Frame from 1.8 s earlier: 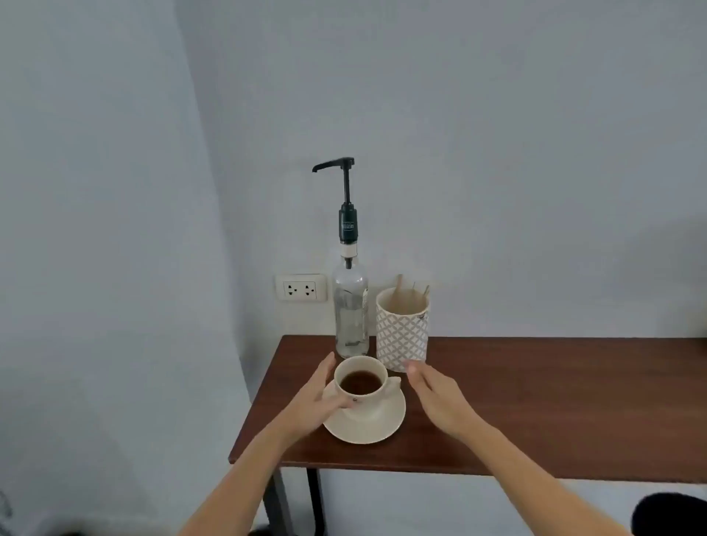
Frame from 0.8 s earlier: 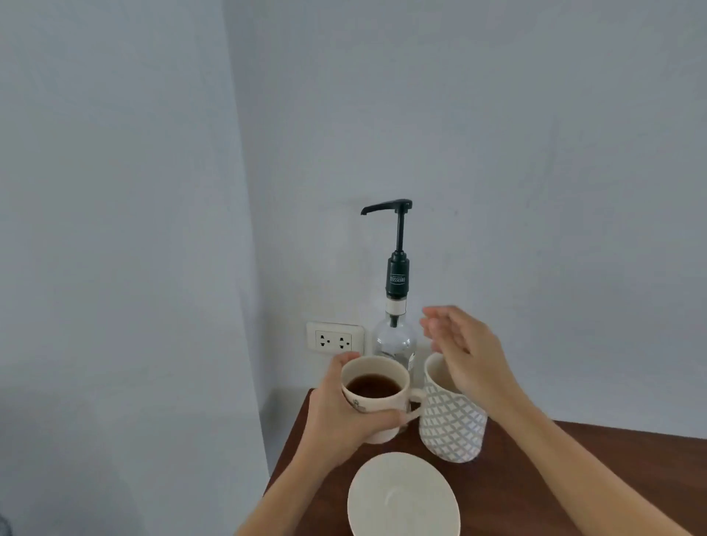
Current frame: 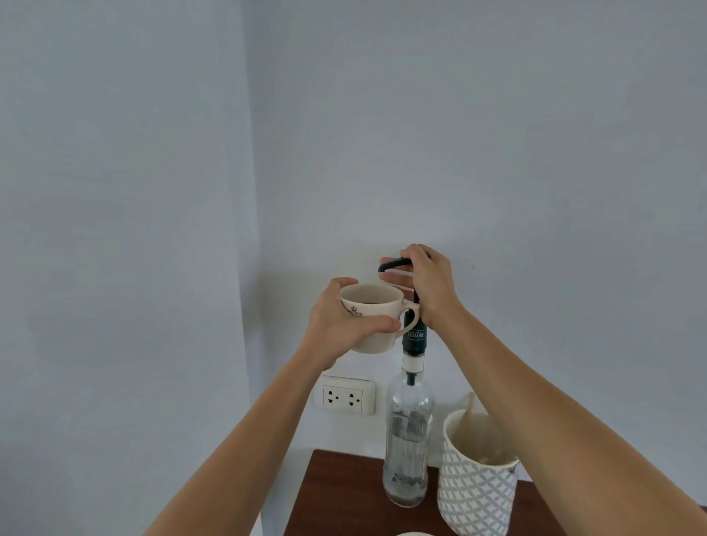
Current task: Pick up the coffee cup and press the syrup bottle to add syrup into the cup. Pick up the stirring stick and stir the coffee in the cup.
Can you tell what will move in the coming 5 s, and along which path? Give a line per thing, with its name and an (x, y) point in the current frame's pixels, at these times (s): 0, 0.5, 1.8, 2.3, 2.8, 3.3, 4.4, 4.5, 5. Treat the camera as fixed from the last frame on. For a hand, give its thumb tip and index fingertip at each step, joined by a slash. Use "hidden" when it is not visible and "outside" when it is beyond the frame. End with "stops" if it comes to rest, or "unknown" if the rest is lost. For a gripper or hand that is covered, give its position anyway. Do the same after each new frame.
white coffee cup: (372, 316) (377, 315) (380, 311) (380, 318) (381, 321) (385, 315) outside outside outside
left hand: (401, 325)/(363, 284) (405, 322)/(369, 283) (408, 316)/(370, 279) (410, 324)/(370, 285) (407, 326)/(370, 290) (418, 324)/(375, 284) outside/(424, 517) outside/(426, 523) outside/(419, 530)
right hand: (403, 255)/(399, 261) (403, 260)/(408, 269) (404, 254)/(407, 266) (407, 264)/(410, 273) (408, 269)/(409, 278) (417, 233)/(417, 255) (470, 528)/(442, 512) (470, 534)/(442, 519) (498, 505)/(510, 484)

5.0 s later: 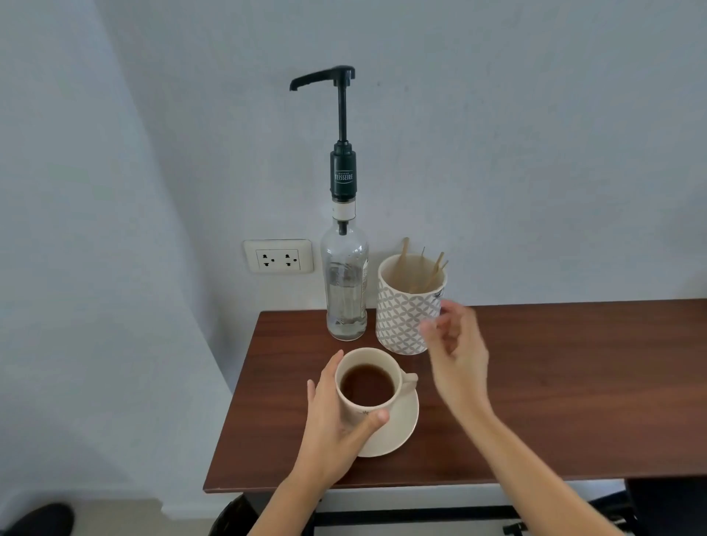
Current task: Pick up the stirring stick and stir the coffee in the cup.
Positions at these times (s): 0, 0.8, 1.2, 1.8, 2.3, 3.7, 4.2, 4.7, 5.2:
wooden stirring stick: hidden (447, 242) (375, 370) (377, 355) (376, 359) (385, 349) (383, 345) (376, 347) (407, 334)
left hand: (393, 408)/(355, 351) (390, 406)/(353, 354) (391, 407)/(356, 354) (393, 409)/(357, 354) (392, 409)/(356, 355) (393, 407)/(355, 353) (393, 406)/(354, 352) (394, 405)/(357, 353) (375, 391)/(347, 351)
right hand: (423, 321)/(435, 304) (490, 215)/(484, 228) (373, 347)/(376, 362) (373, 321)/(382, 342) (370, 326)/(377, 350) (374, 317)/(384, 344) (372, 316)/(381, 343) (371, 321)/(375, 345) (415, 299)/(406, 323)

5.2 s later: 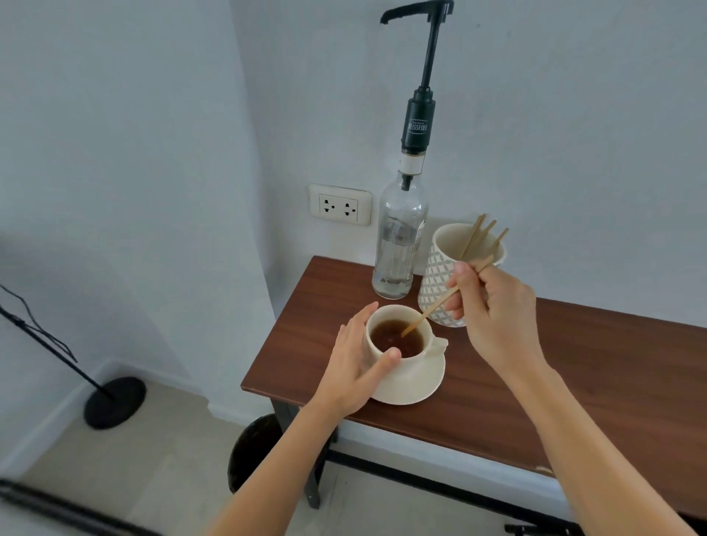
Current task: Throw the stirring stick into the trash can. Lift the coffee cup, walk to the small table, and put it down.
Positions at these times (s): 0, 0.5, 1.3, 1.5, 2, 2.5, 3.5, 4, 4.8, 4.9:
white coffee cup: (399, 343) (399, 343) (399, 343) (399, 343) (399, 343) (399, 343) (388, 337) (227, 355) hidden hidden
white saucer: (404, 370) (404, 370) (404, 370) (404, 370) (404, 370) (404, 370) (385, 359) (240, 380) hidden hidden
wooden stirring stick: (447, 296) (332, 266) (232, 387) (223, 404) hidden hidden hidden hidden hidden hidden
left hand: (404, 343)/(385, 301) (215, 285)/(220, 269) (220, 288)/(189, 279) (222, 288)/(191, 281) (219, 278)/(195, 261) (322, 335)/(329, 303) (351, 339)/(338, 339) (180, 376)/(174, 377) unknown
right hand: (464, 263)/(450, 286) (374, 240)/(352, 261) (236, 379)/(229, 382) (246, 396)/(258, 398) (199, 345)/(209, 335) (409, 396)/(409, 386) (419, 362)/(423, 357) (270, 374)/(274, 360) unknown

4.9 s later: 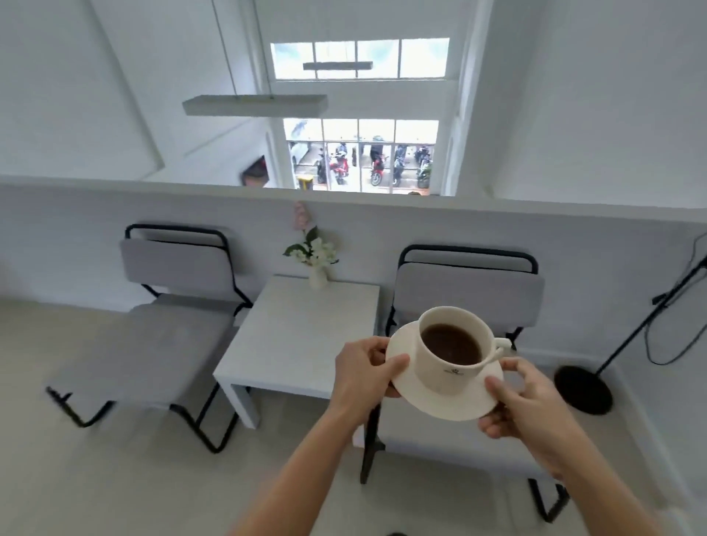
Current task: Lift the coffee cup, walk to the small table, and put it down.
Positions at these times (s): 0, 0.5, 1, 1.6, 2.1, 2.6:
white coffee cup: (452, 350) (315, 295) (292, 291) (294, 329) (298, 345) (296, 345)
white saucer: (445, 372) (316, 310) (292, 299) (294, 333) (298, 346) (298, 346)
left hand: (406, 357)/(400, 345) (288, 308)/(283, 299) (268, 301)/(269, 293) (279, 329)/(280, 324) (282, 344)/(283, 339) (283, 343)/(282, 340)
right hand: (489, 379)/(485, 371) (343, 303)/(342, 300) (312, 297)/(313, 293) (311, 335)/(311, 330) (314, 351)/(314, 346) (310, 350)/(313, 350)

